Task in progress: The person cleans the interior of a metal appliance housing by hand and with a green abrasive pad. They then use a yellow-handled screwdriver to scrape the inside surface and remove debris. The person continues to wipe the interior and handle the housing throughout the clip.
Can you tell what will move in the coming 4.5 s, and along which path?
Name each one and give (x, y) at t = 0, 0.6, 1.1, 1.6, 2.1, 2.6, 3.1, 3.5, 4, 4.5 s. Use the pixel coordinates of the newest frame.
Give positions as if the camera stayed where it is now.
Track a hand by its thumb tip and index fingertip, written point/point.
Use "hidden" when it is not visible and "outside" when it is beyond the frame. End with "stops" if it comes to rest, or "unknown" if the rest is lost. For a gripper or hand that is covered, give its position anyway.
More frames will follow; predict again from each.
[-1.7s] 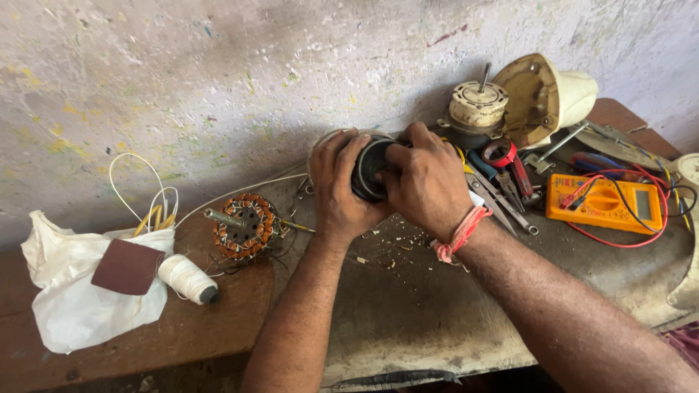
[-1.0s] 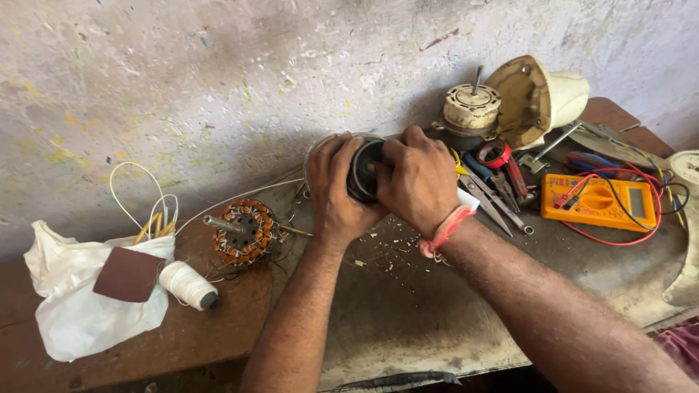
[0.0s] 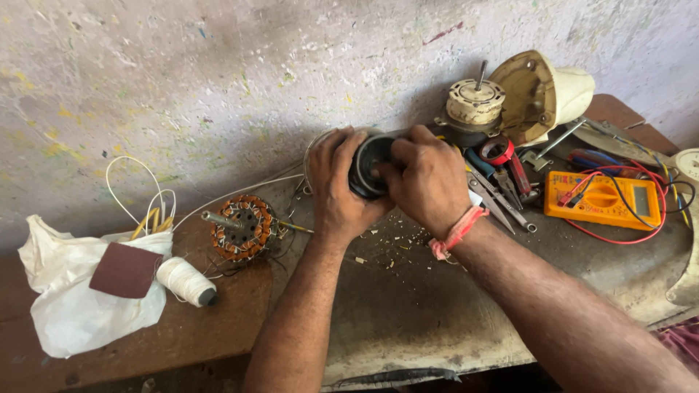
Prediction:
steel mixer jar with black base and blue handle: (359, 164) (358, 167) (358, 169) (360, 169) (359, 168) (361, 169) (355, 168) (352, 165) (348, 154) (341, 157)
green abrasive strip: hidden hidden hidden hidden hidden hidden (402, 172) (401, 181) (400, 194) (398, 206)
left hand: (390, 183)/(360, 135) (399, 189)/(363, 139) (395, 190)/(364, 140) (394, 190)/(363, 140) (396, 189)/(361, 138) (392, 190)/(362, 138) (394, 192)/(354, 141) (389, 188)/(346, 140) (388, 195)/(346, 139) (372, 187)/(325, 135)
right hand: (381, 169)/(393, 162) (376, 160)/(393, 160) (377, 167)/(395, 168) (383, 181)/(396, 176) (385, 176)/(398, 171) (382, 169)/(399, 163) (433, 178)/(434, 163) (449, 131)/(456, 121) (435, 129)/(438, 123) (466, 130)/(474, 129)

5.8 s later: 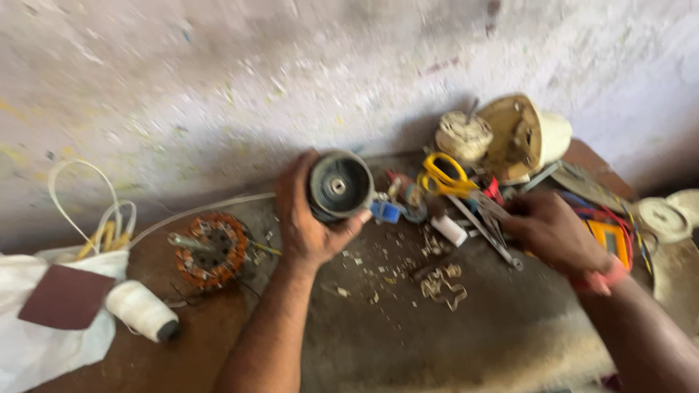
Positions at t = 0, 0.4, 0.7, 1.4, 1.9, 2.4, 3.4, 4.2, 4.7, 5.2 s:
yellow-handled scissors: (470, 192) (561, 201) (497, 256) (469, 238) (478, 171) (464, 216) (465, 195) (468, 184) (470, 211) (469, 237)
left hand: (368, 213)/(313, 155) (387, 219)/(338, 164) (391, 217)/(344, 160) (392, 220)/(342, 162) (389, 212)/(342, 156) (388, 212)/(343, 156) (389, 215)/(347, 157) stops
right hand: (500, 216)/(501, 220) (482, 216)/(487, 206) (412, 221)/(416, 215) (387, 211)/(385, 196) (393, 194)/(391, 182) (383, 203)/(381, 194) (385, 190)/(383, 179) (387, 186)/(385, 176) (390, 197)/(386, 186) (387, 205)/(387, 197)

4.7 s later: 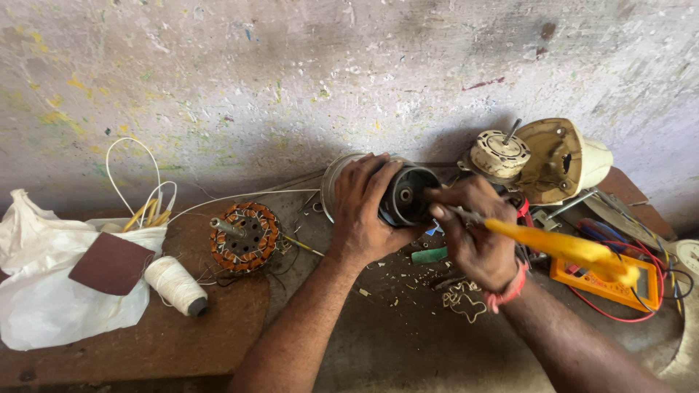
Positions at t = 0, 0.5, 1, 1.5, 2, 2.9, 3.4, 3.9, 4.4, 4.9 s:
steel mixer jar with black base and blue handle: (387, 192) (387, 192) (386, 193) (390, 197) (388, 196) (389, 199) (390, 186) (386, 194) (409, 223) (395, 194)
yellow-handled scissors: (513, 233) (510, 259) (520, 248) (511, 254) (528, 210) (557, 237) (545, 237) (516, 251) (488, 274) (516, 263)
left hand: (429, 222)/(398, 161) (433, 225)/(399, 165) (430, 223)/(398, 164) (432, 227)/(400, 169) (432, 231)/(402, 170) (432, 233)/(400, 173) (442, 243)/(392, 181) (426, 218)/(352, 170) (414, 256)/(385, 171) (440, 226)/(403, 183)
right hand: (434, 208)/(432, 197) (431, 216)/(433, 208) (431, 218)/(433, 207) (427, 221)/(429, 210) (441, 205)/(441, 198) (466, 203)/(463, 201) (488, 208)/(484, 198) (466, 220)/(461, 207) (447, 239)/(442, 221) (470, 225)/(465, 213)

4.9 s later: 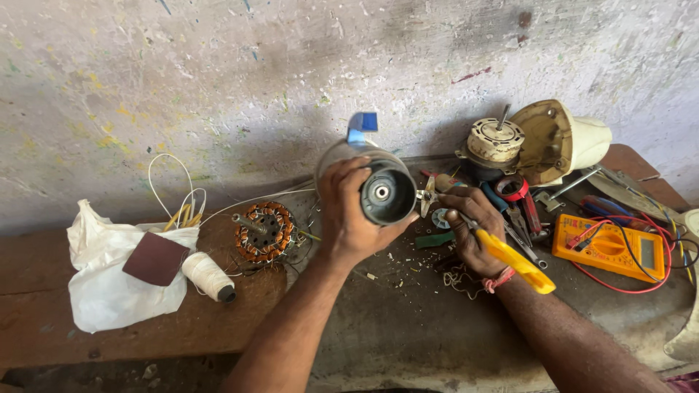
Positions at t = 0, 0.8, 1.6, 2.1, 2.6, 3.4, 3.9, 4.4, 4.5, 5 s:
yellow-handled scissors: (491, 242) (485, 243) (488, 232) (498, 186) (503, 215) (497, 228) (489, 251) (501, 224) (563, 219) (530, 204)
left hand: (416, 211)/(371, 172) (422, 208)/(385, 165) (422, 208)/(388, 167) (422, 213)/(391, 167) (422, 215)/(393, 169) (424, 217)/(391, 170) (421, 216)/(391, 172) (421, 217)/(391, 176) (421, 216)/(383, 175) (437, 232)/(365, 193)
right hand: (448, 210)/(443, 199) (415, 213)/(417, 198) (414, 215)/(415, 206) (418, 195)/(422, 185) (422, 202)/(424, 194) (416, 210)/(418, 203) (415, 213)/(420, 206) (423, 212)/(427, 208) (464, 192)/(462, 195) (467, 191)/(471, 186)

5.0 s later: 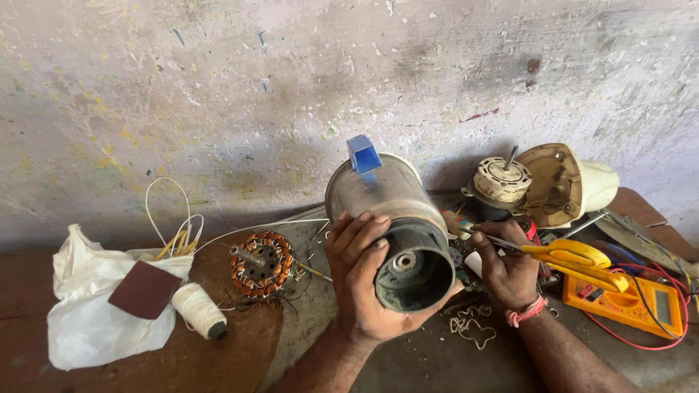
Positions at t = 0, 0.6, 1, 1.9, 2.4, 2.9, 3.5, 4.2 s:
steel mixer jar with black base and blue handle: (391, 222) (385, 231) (389, 252) (386, 232) stops
yellow-handled scissors: (541, 253) (538, 269) (549, 328) (495, 312) (503, 291) (510, 282) (511, 289) (516, 257)
left hand: (453, 285)/(383, 245) (433, 253)/(373, 202) (433, 278)/(404, 225) (425, 246)/(396, 212) (426, 240)/(397, 209) (439, 251)/(402, 214) (436, 249)/(401, 213) (433, 249)/(402, 213)
right hand: (476, 236)/(480, 231) (471, 247)/(470, 240) (453, 285)/(453, 272) (419, 263)/(422, 256) (427, 252)/(431, 247) (430, 251)/(434, 247) (431, 251)/(433, 245) (431, 244)/(434, 238)

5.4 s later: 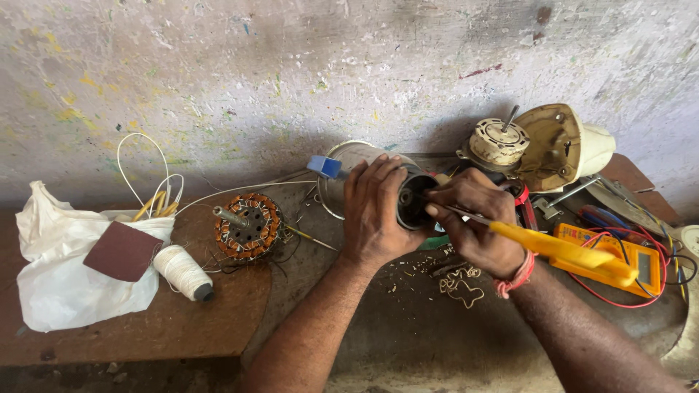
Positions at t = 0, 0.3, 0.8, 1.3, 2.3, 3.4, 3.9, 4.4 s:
steel mixer jar with black base and blue handle: (383, 190) (383, 190) (381, 186) (381, 189) (395, 180) (370, 206) (372, 191) (372, 208)
yellow-handled scissors: (517, 234) (520, 217) (488, 272) (498, 269) (522, 162) (487, 172) stops
left hand: (436, 214)/(402, 170) (439, 212)/(405, 169) (420, 198)/(397, 164) (422, 202)/(397, 166) (457, 231)/(402, 178) (303, 168)/(337, 166) (322, 153)/(331, 169) (371, 182)/(374, 161)
right hand: (429, 209)/(432, 199) (429, 204)/(434, 195) (407, 217)/(413, 207) (417, 220)/(421, 214) (492, 181)/(496, 176) (482, 198)/(484, 189) (430, 195)/(437, 179) (438, 201)/(434, 183)

